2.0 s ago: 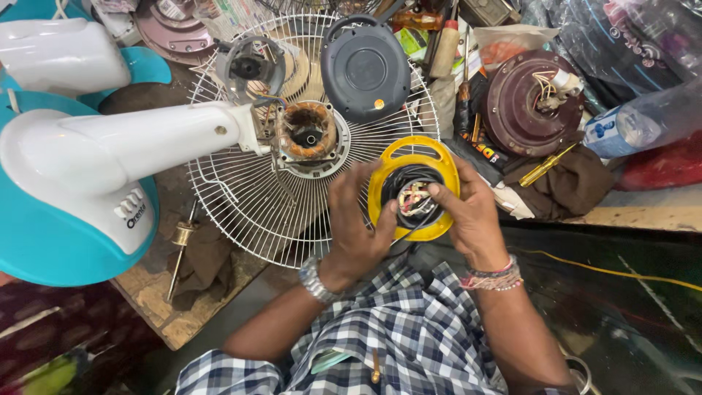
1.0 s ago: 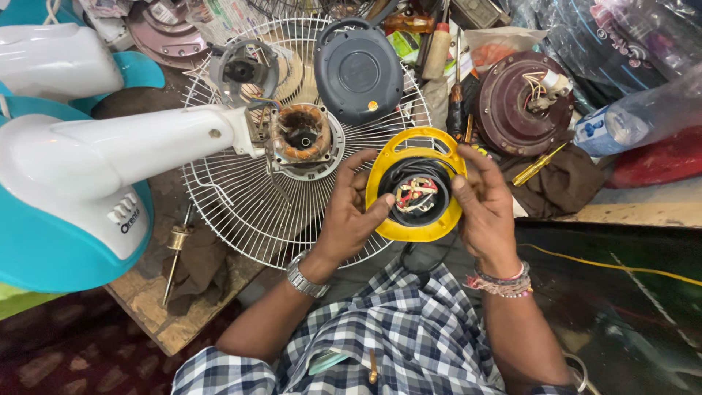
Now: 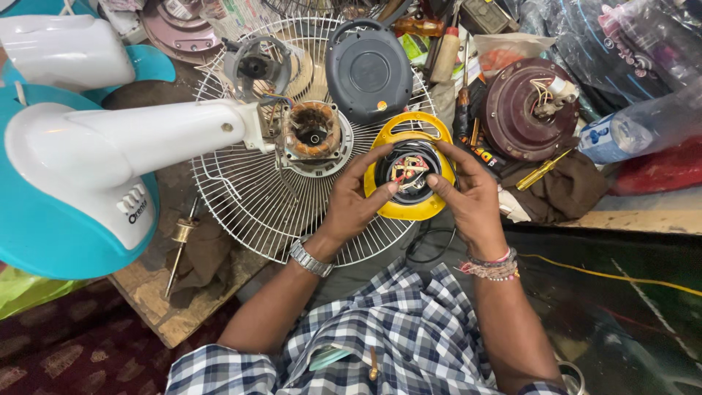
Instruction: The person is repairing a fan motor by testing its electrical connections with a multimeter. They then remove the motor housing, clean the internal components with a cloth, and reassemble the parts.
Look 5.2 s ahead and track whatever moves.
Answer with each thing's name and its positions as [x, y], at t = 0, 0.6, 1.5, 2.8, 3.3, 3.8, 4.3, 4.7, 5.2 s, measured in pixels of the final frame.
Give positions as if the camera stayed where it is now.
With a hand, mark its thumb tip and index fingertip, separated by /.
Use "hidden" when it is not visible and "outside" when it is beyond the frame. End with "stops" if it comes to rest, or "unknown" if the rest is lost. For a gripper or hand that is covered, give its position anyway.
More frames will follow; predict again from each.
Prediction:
yellow extension cord reel: [410, 167] [397, 159] stops
left hand: [396, 186]/[391, 146] [382, 175]/[375, 139] stops
right hand: [428, 181]/[439, 144] [470, 179]/[485, 159] [381, 215]/[396, 162] [353, 318]/[358, 302] [352, 319]/[355, 304] [460, 175]/[472, 152] [393, 206]/[406, 174] [399, 201]/[401, 177] [399, 199]/[403, 187]

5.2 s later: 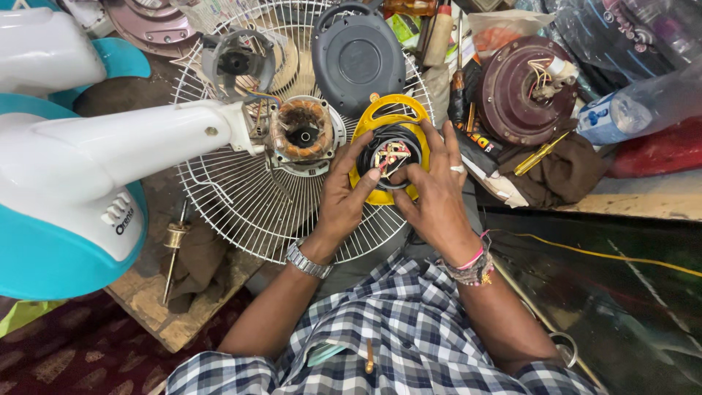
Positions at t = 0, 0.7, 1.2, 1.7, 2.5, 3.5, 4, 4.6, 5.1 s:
yellow extension cord reel: [391, 150] [391, 151] [396, 160] [410, 171] [484, 47] [463, 33] [460, 27] stops
left hand: [378, 172]/[371, 135] [378, 172]/[370, 134] [384, 180]/[378, 143] [393, 191]/[384, 146] [404, 191]/[403, 157] [405, 192]/[406, 166] [385, 265]/[383, 228] [235, 270]/[229, 291] [228, 277]/[222, 294]
right hand: [396, 194]/[400, 182] [394, 192]/[394, 174] [430, 179]/[444, 144] [423, 197]/[435, 165] [491, 59]/[505, 42] [481, 59]/[527, 11] [468, 204]/[472, 186] [398, 265]/[389, 247] [392, 265]/[386, 250]

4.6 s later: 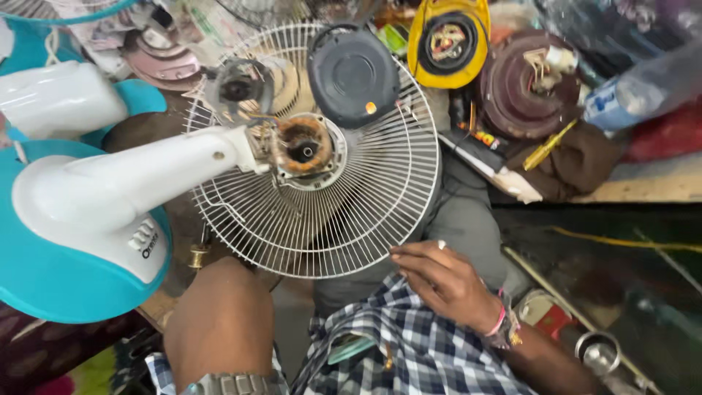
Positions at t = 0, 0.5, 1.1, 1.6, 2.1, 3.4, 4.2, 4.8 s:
copper-wound motor stator: [302, 146] [302, 146] [302, 146] [302, 146] [302, 146] [292, 55] [265, 50] [264, 53]
grey metal motor end cover: [240, 90] [240, 90] [240, 90] [240, 90] [240, 90] [230, 76] [202, 52] [202, 60]
left hand: [248, 286]/[244, 306] [242, 294]/[238, 310] [235, 291]/[232, 307] [230, 293]/[227, 307] [311, 197]/[242, 149] [230, 71]/[169, 17] [186, 41]/[153, 26] [190, 33]/[165, 44]
right hand: [406, 271]/[395, 255] [400, 272]/[392, 257] [397, 274]/[388, 254] [396, 272]/[387, 252] [367, 197]/[367, 157] [296, 41]/outside [232, 7]/[260, 43] [244, 0]/[288, 47]

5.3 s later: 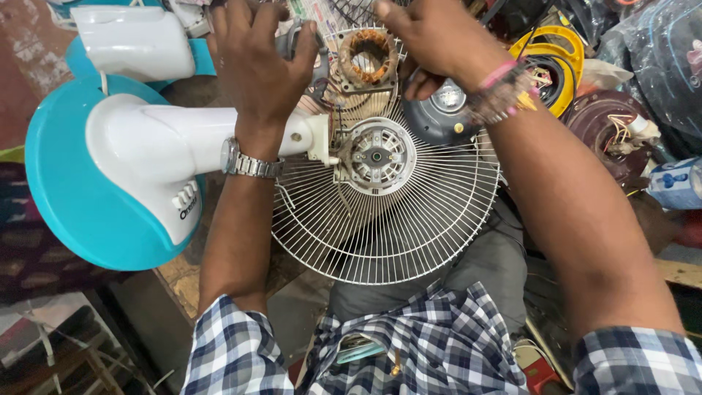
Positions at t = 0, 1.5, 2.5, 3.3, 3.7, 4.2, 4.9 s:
grey metal motor end cover: [298, 53] [296, 69] stops
metal rotor with shaft: hidden [232, 229] [459, 263] [492, 198] [474, 182] [474, 190] [480, 202]
left hand: [305, 30]/[284, 18] [244, 240]/[216, 216] [438, 248]/[449, 237] [477, 200]/[488, 180] [456, 175]/[474, 168] [463, 188]/[467, 168] [485, 213]/[466, 181]
right hand: [380, 6]/[396, 36] [378, 291]/[369, 280] [424, 261]/[427, 216] [467, 221]/[510, 185] [485, 223]/[494, 203] [466, 221]/[470, 211] [504, 182]/[500, 176]

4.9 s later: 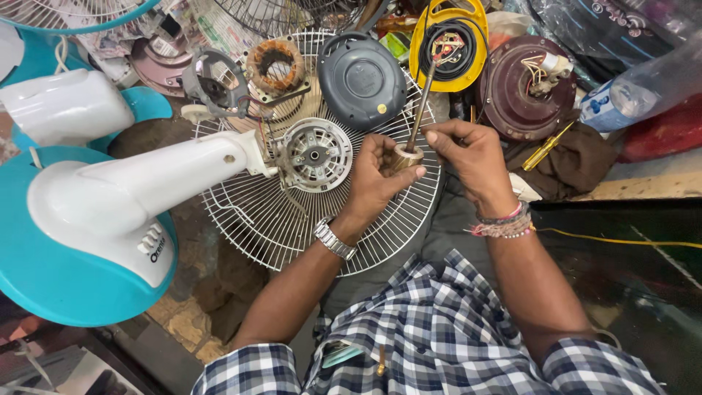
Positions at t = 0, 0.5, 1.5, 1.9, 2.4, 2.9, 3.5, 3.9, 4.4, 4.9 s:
metal rotor with shaft: [405, 160] [402, 161] [410, 166] [409, 165] [403, 164] [402, 165] [400, 164] [399, 165] [400, 164] [390, 158]
yellow tester screwdriver: [544, 150] [544, 150] [544, 150] [544, 150] [562, 162] [557, 162] [508, 217] [405, 376] [401, 374] [398, 371]
dark brown cloth: [568, 163] [568, 163] [568, 163] [568, 163] [546, 149] [548, 156] [551, 164] stops
left hand: [419, 170]/[397, 145] [401, 156]/[410, 144] [402, 153]/[416, 150] [401, 153]/[419, 150] [394, 153]/[410, 151] [392, 154]/[410, 151] [388, 152]/[408, 150] [388, 152]/[406, 152] [388, 151]/[408, 153] [378, 151]/[394, 140]
right hand: [429, 136]/[426, 132] [425, 136]/[420, 130] [489, 149]/[502, 148] [522, 168]/[540, 154] [559, 171]/[567, 157] [541, 164]/[559, 156] [512, 231]/[542, 209] [424, 383]/[399, 362] [406, 393]/[385, 381] outside/[407, 390]

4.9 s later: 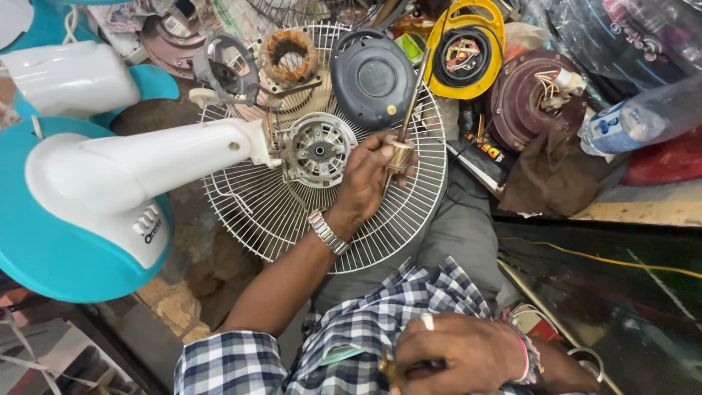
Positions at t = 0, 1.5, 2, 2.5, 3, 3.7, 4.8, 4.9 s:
metal rotor with shaft: [398, 156] [395, 155] [397, 153] [410, 159] [354, 131] [349, 131] [381, 155] [381, 153]
yellow tester screwdriver: [391, 370] [370, 359] [370, 359] [370, 359] [370, 359] [370, 359] hidden hidden
dark brown cloth: [551, 177] [543, 165] [579, 167] [494, 137] [417, 107] [401, 113] [405, 120] [404, 121]
left hand: [388, 148]/[404, 138] [386, 144]/[403, 138] [386, 143]/[400, 138] [401, 150]/[414, 143] [329, 125]/[366, 115] [325, 121]/[357, 115] [399, 164]/[380, 127] [394, 159]/[382, 126]
right hand: outside/[400, 389] [513, 191]/[549, 168] [625, 182]/[624, 177] [527, 145]/[539, 140] [471, 70]/[449, 49] [457, 66]/[422, 58] [404, 118]/[425, 65] [406, 117]/[422, 59]

